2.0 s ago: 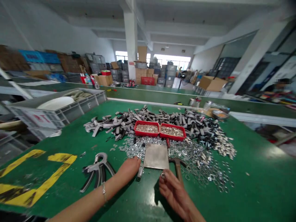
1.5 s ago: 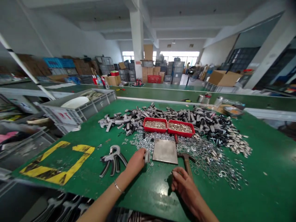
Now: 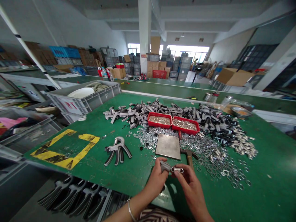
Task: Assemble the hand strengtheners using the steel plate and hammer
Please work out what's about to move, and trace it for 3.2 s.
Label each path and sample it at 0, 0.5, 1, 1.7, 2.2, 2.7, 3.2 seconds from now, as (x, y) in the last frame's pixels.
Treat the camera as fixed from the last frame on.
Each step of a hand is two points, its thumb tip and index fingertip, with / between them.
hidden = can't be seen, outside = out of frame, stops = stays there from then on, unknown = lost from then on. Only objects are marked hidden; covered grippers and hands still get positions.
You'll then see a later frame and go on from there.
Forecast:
short grey and black grip handle: (166, 166) (173, 183) (172, 190) (175, 162) (174, 163) (169, 148) hidden
steel coil spring: (178, 170) (183, 178) (177, 178) (172, 154) (170, 155) (165, 142) hidden
left hand: (169, 172)/(166, 162) (175, 184)/(175, 184) (176, 182)/(176, 184) (178, 156)/(177, 157) (175, 157)/(176, 158) (173, 144)/(172, 148) unknown
right hand: (176, 170)/(176, 167) (179, 182)/(179, 182) (184, 177)/(183, 176) (184, 163)/(179, 165) (178, 168)/(176, 165) (214, 144)/(210, 144) (213, 135)/(212, 135)

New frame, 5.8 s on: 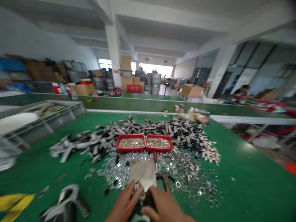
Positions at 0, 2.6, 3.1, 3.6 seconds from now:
short grey and black grip handle: (140, 196) (134, 170) (134, 170) (142, 172)
steel coil spring: (136, 184) (147, 167) stops
wooden-handled claw hammer: (166, 185) (166, 185) (170, 185) (173, 185)
left hand: (141, 190)/(142, 190) (162, 178)/(162, 180) (144, 186)/(148, 184) (143, 164)/(143, 166)
right hand: (144, 207)/(140, 202) (170, 191)/(168, 190) unknown

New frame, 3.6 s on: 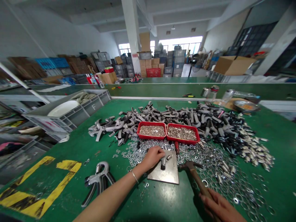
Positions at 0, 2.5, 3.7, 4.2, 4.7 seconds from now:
short grey and black grip handle: (163, 161) hidden outside (164, 176) (165, 174)
hooked grey and black grip handle: hidden (171, 139) (168, 218) (162, 159) (158, 164)
wooden-handled claw hammer: (199, 182) (201, 176) stops
left hand: (164, 153)/(164, 155) (173, 135)/(174, 129) outside/(165, 217) (168, 168)/(161, 158) (175, 131)/(176, 133)

